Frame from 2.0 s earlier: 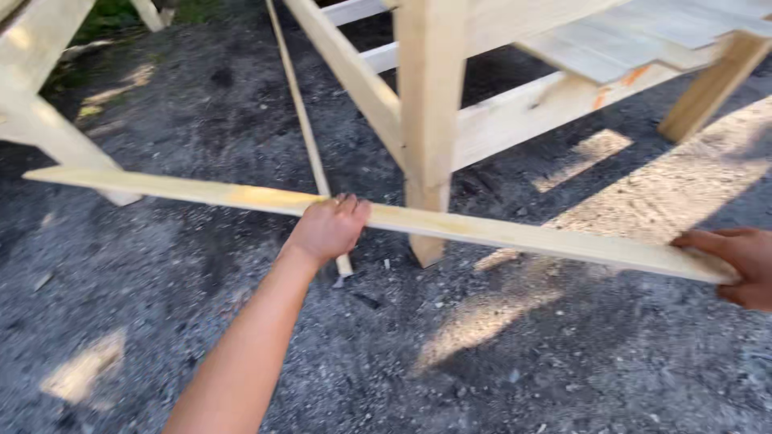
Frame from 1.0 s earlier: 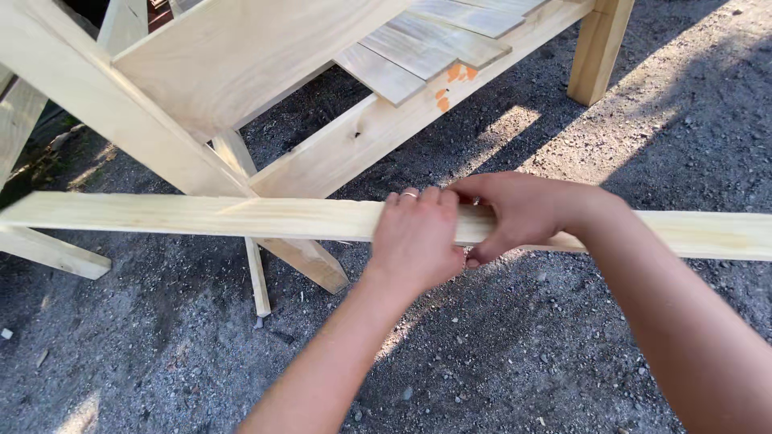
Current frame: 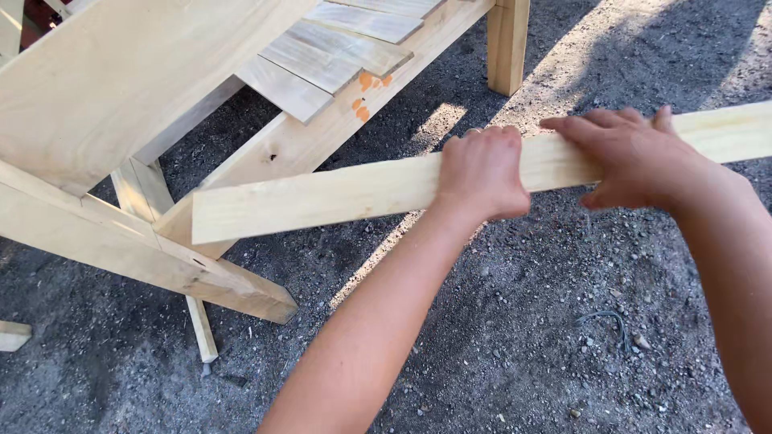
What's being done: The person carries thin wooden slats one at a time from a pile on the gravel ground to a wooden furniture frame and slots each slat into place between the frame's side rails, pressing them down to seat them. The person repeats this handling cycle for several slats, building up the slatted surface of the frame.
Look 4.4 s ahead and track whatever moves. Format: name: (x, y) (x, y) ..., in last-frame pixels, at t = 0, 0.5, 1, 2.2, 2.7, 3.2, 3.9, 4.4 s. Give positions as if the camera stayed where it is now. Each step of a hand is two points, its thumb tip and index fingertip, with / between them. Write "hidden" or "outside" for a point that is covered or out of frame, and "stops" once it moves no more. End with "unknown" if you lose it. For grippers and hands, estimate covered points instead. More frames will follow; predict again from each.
yellowish wooden slat: (422, 182) (463, 153) (448, 163) (356, 60) (476, 190) (490, 120) (331, 99) (361, 132)
left hand: (508, 190)/(505, 157) (349, 169)/(364, 118) (420, 158)/(439, 121) (435, 165)/(402, 91) (465, 162)/(479, 136) (391, 174)/(366, 141) (351, 139)/(370, 133) (342, 153)/(356, 152)
right hand: (589, 209)/(543, 120) (557, 193)/(532, 124) (450, 195)/(450, 129) (393, 53)/outside (499, 305)/(533, 206) (378, 83)/(375, 43) (361, 136)/(359, 95) (395, 211)/(429, 133)

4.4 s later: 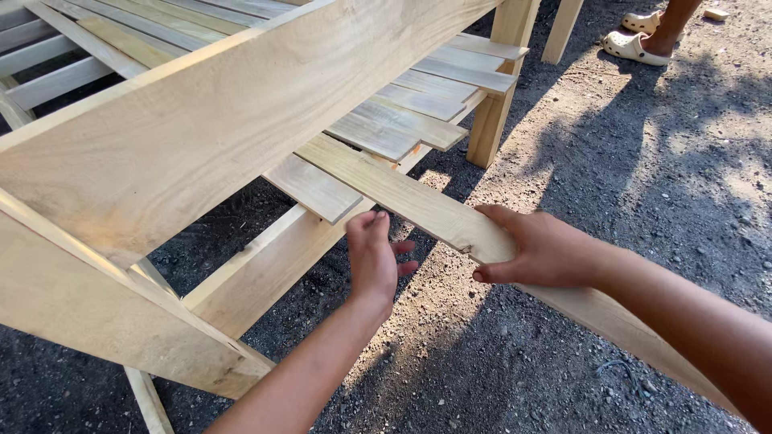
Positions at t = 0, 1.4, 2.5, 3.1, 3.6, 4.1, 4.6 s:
yellowish wooden slat: (416, 203) (313, 184) (318, 209) (276, 180) (277, 172) (247, 189) (242, 186)
left hand: (373, 218)/(380, 217) (326, 222)/(354, 227) (310, 226)/(317, 234) (290, 211)/(300, 220) (335, 206)/(327, 210) (269, 233)/(273, 254) (239, 211)/(221, 220)
right hand: (465, 278)/(473, 207) (337, 240)/(359, 201) (429, 387)/(385, 290) (373, 320)/(357, 246) (379, 291)/(366, 245) (312, 281)/(310, 235) (264, 224)/(261, 207)

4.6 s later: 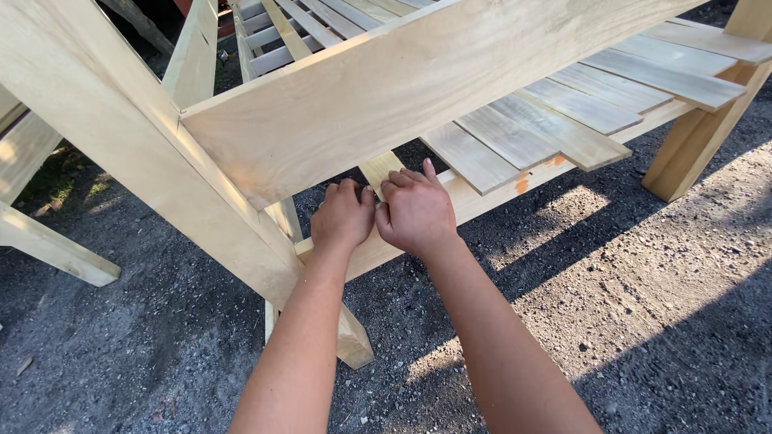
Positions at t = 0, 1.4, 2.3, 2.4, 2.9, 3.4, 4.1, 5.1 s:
yellowish wooden slat: (379, 166) (310, 43) (290, 41) (46, 153) stops
left hand: (369, 189)/(354, 193) (394, 142)/(384, 135) (394, 214)/(395, 208) (387, 231)/(390, 218) (230, 254)/(242, 242) outside outside (17, 310)/(62, 311)
right hand: (384, 208)/(387, 191) (404, 203)/(416, 173) (430, 180)/(433, 157) (429, 175)/(433, 151) (278, 220)/(280, 225) outside outside outside/(253, 364)

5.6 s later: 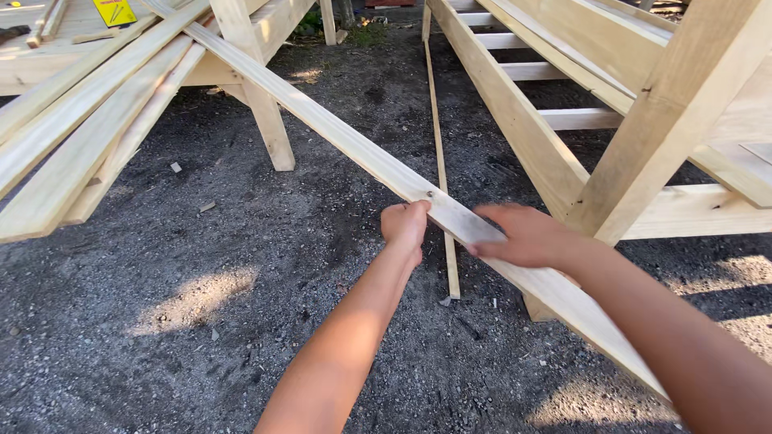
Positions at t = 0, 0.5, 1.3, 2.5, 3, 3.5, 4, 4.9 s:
whitish wooden slat: (392, 172) (396, 199) (440, 224) (610, 229) (693, 336) outside outside outside
left hand: (427, 203)/(426, 215) (440, 249)/(455, 277) (578, 385)/(584, 375) outside (620, 299)/(644, 286) outside outside (635, 244)/(620, 244)
right hand: (474, 252)/(479, 210) (470, 302)/(438, 218) (453, 259)/(449, 205) (680, 341)/(661, 249) outside (650, 384)/(635, 251) outside/(738, 323) (657, 253)/(662, 251)

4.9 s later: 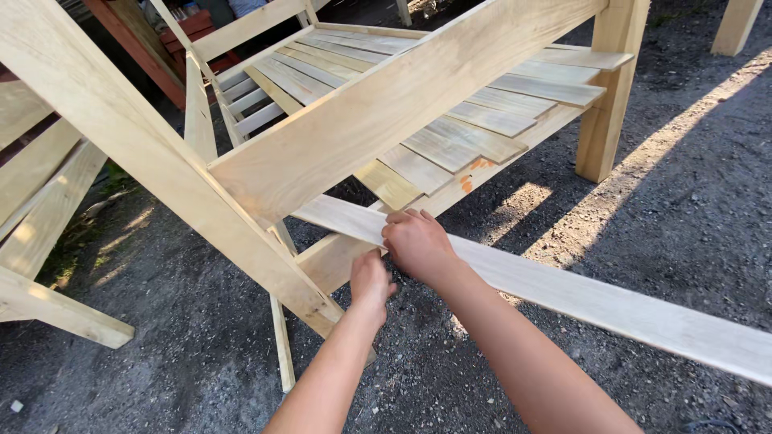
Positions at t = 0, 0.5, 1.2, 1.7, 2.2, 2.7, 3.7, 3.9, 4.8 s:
whitish wooden slat: (495, 268) (528, 268) (554, 282) (487, 244) (449, 194) (519, 222) (532, 226) (563, 234) (460, 187)
left hand: (376, 249)/(376, 251) (386, 227)/(395, 232) (506, 259)/(499, 259) (466, 280)/(482, 277) (544, 296)/(555, 288) (501, 205)/(503, 208) (592, 250)/(571, 247) (512, 203)/(515, 207) (582, 241)/(558, 238)
right hand: (390, 249)/(394, 244) (605, 334)/(550, 269) (575, 326)/(575, 233) (522, 287)/(511, 219) (439, 239)/(474, 184) (518, 290)/(533, 187) (633, 318)/(624, 222) (687, 395)/(669, 260) (540, 224)/(511, 185)

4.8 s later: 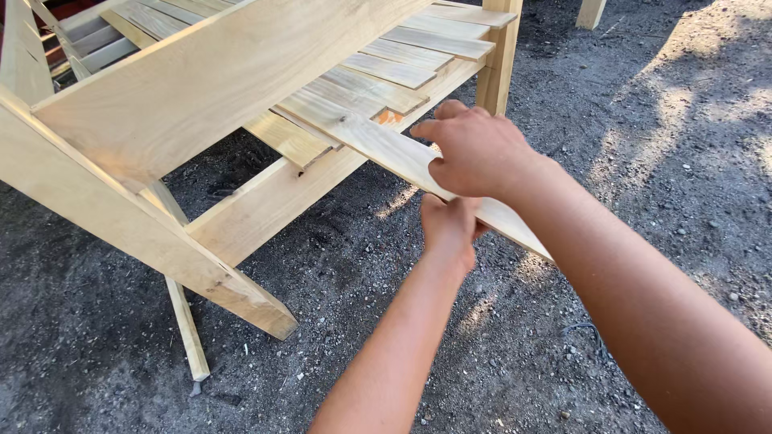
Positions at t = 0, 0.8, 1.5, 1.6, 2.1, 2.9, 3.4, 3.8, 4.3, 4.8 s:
yellowish wooden slat: (283, 136) (283, 136) (283, 136) (283, 136) (155, 52) (133, 49) (139, 50) (138, 43) (135, 45) (131, 44)
whitish wooden slat: (368, 137) (325, 123) (214, 52) (213, 55) (214, 52) (192, 49) (185, 48) (301, 140) (287, 145) (289, 147)
left hand: (479, 185)/(460, 186) (256, 182)/(256, 186) (287, 174)/(276, 146) (291, 177)/(282, 146) (291, 175)/(287, 147) (276, 171)/(265, 157) (269, 157)/(258, 154) (270, 152)/(258, 147) (264, 150)/(262, 153) (277, 156)/(277, 159)
right hand: (444, 167)/(416, 132) (378, 181)/(366, 149) (335, 155)/(327, 133) (326, 150)/(322, 129) (336, 144)/(343, 122) (304, 169)/(300, 146) (306, 168)/(293, 145) (312, 171)/(297, 148) (291, 176)/(293, 167) (287, 176)/(290, 164)

